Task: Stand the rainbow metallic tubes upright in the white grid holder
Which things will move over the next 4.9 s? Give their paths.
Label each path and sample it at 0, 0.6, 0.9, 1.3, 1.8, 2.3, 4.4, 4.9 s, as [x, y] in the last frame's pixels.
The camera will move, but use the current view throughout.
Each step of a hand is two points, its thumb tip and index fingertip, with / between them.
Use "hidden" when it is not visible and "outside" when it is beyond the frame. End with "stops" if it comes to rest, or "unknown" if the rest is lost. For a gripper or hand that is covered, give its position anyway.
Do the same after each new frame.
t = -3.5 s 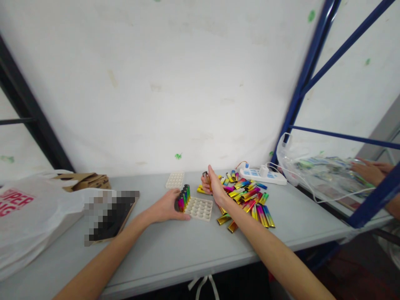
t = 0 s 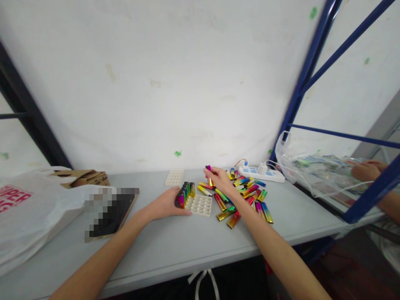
rainbow metallic tube: [210, 176] [206, 178] [206, 178] [206, 178] [207, 175] [195, 191] stops
right hand: [204, 171]/[208, 178] [198, 177]/[206, 186] [200, 178]/[205, 186] [198, 176]/[206, 185] [200, 173]/[202, 179] [193, 188]/[196, 190] [202, 171]/[201, 174] [206, 174]/[210, 185]

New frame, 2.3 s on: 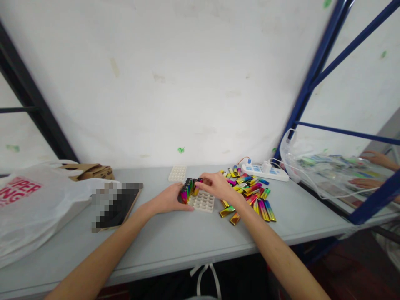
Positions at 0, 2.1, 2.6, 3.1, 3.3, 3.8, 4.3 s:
rainbow metallic tube: hidden [209, 173] [210, 177] [208, 175] [205, 182] [193, 191] [193, 192]
right hand: [196, 184]/[199, 186] [205, 168]/[204, 171] [209, 170]/[213, 182] [208, 165]/[202, 178] [201, 173]/[201, 179] [190, 189]/[196, 186] [190, 188]/[196, 184]

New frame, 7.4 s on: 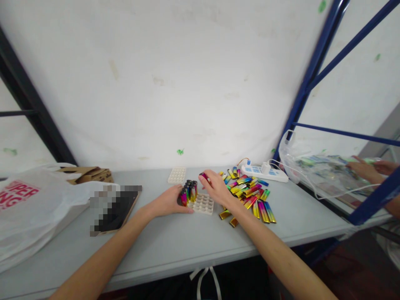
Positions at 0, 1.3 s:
rainbow metallic tube: [206, 178] [191, 198]
right hand: [200, 177]/[201, 183] [189, 195]/[196, 197]

